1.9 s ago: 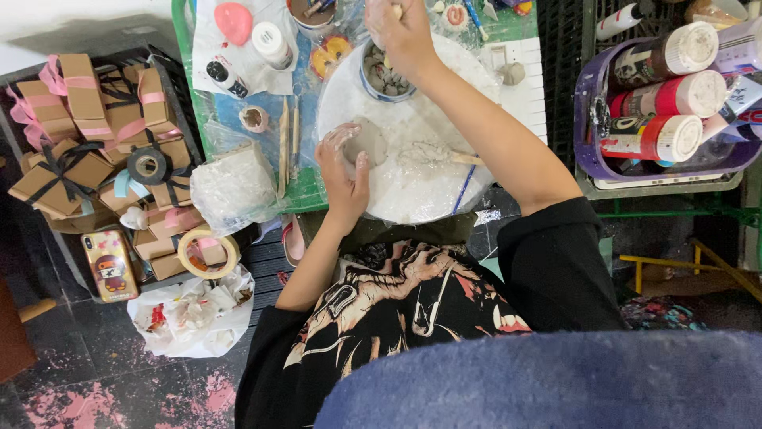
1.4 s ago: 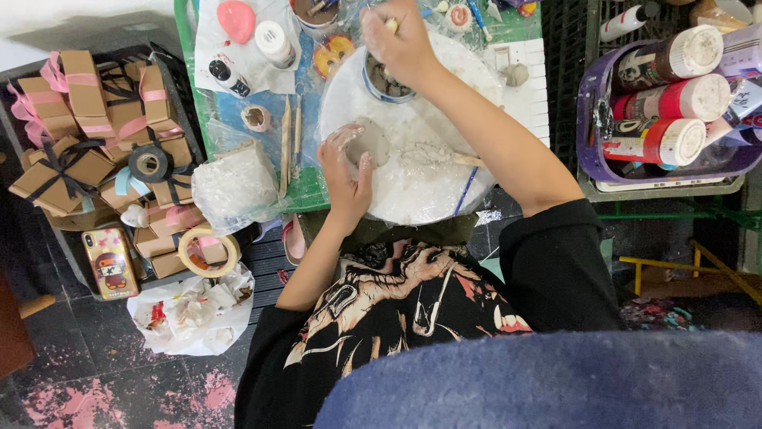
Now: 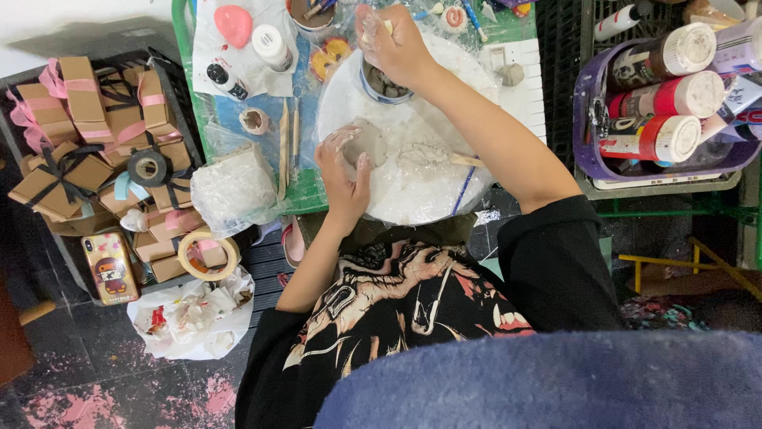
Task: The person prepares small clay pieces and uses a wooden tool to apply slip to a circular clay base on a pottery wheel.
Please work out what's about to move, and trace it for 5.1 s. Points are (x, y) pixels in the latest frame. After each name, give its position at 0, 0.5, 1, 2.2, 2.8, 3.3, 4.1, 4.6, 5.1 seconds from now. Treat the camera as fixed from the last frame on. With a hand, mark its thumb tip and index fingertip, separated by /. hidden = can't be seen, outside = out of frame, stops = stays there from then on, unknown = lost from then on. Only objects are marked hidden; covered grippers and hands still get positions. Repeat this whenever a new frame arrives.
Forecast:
yellow round sponge: (387, 26) (418, 9) hidden hidden (388, 8) (390, 14) (389, 35) (476, 9) (527, 119)
right hand: (366, 19)/(371, 47) outside outside unknown

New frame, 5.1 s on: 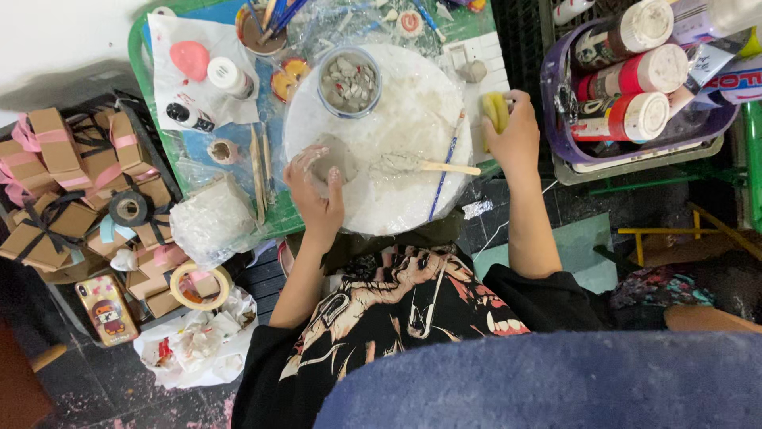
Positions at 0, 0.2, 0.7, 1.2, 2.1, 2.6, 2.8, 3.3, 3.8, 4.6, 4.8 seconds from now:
thin blue paintbrush: (446, 167) (446, 167) (446, 167) (446, 167) (362, 226) (242, 152) (268, 152) (268, 152) hidden hidden hidden
flat wooden spatula: (433, 166) (433, 166) (433, 166) (433, 166) (433, 166) (433, 166) (395, 182) (421, 149) (426, 144) (451, 164) (428, 181)
left hand: (335, 171)/(324, 153) (334, 170)/(323, 151) (372, 187)/(362, 170) (425, 208)/(420, 208) (328, 245)/(319, 241) (249, 208)/(244, 211) (282, 189)/(274, 196) (342, 186)/(305, 159) (339, 183)/(307, 156) stops
right hand: (487, 118)/(510, 93) (484, 122)/(509, 93) (459, 178)/(467, 159) (479, 105)/(486, 82) (471, 64)/(471, 48) (429, 178)/(441, 167) (409, 206)/(415, 187) (441, 166)/(437, 152) (448, 159)/(447, 149) (450, 171)/(460, 165) (440, 185)/(452, 176)

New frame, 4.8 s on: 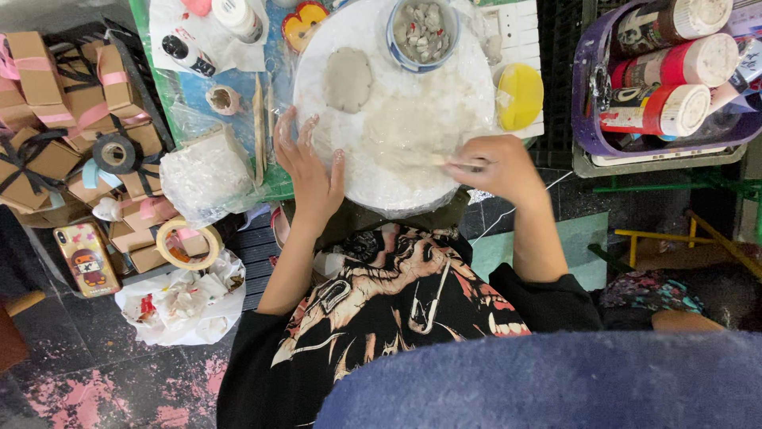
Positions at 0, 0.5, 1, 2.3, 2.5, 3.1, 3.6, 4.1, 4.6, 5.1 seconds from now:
flat wooden spatula: (438, 160) (445, 148) (441, 150) (439, 156) (437, 157) (434, 165) (443, 124) (435, 171) (445, 152) (445, 139)
right hand: (451, 165)/(464, 158) (464, 153)/(464, 137) (452, 158)/(462, 156) (457, 168)/(465, 165) (462, 160)/(464, 158) (452, 166)/(456, 163) (466, 136)/(472, 138) (452, 178)/(461, 173) (468, 155)/(477, 157) (469, 145)/(477, 147)

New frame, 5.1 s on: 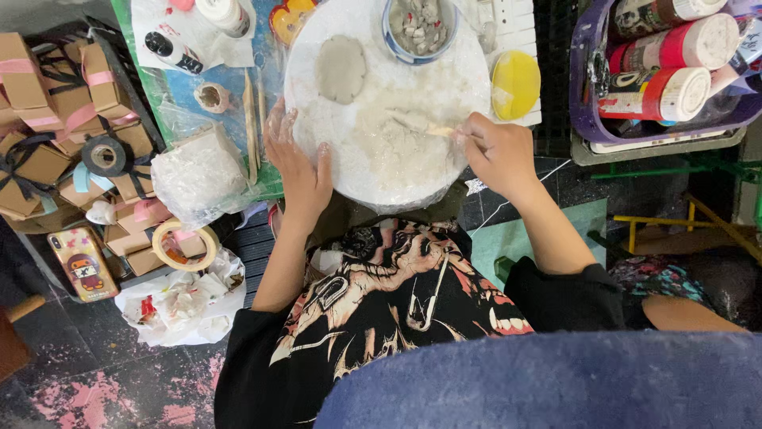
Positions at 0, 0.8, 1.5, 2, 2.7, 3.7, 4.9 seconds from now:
flat wooden spatula: (438, 131) (450, 122) (437, 109) (408, 113) (416, 119) (381, 100) (383, 138)
pointed wooden modeling tool: (250, 125) (250, 125) (250, 125) (223, 103) (415, 157) (440, 140) (455, 140)
left hand: (325, 145)/(294, 112) (285, 141)/(254, 116) (250, 132)/(243, 136) (234, 127)/(222, 127) (398, 175)/(394, 159) (378, 142)/(388, 152) (375, 173)/(369, 170)
right hand: (464, 137)/(472, 138) (480, 129)/(481, 123) (461, 132)/(455, 133) (429, 148)/(419, 154) (417, 167)/(412, 154) (459, 153)/(452, 140) (464, 129)/(462, 119)

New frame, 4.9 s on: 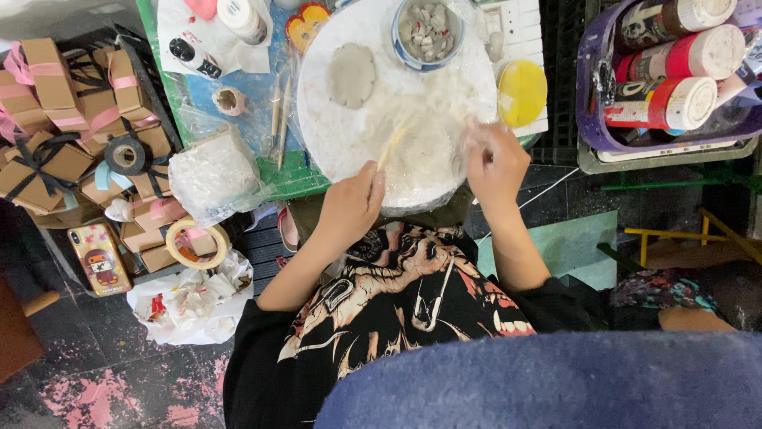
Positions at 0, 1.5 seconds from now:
pointed wooden modeling tool: (462, 145) (426, 159)
right hand: (472, 135)/(469, 126) (442, 168)/(435, 157)

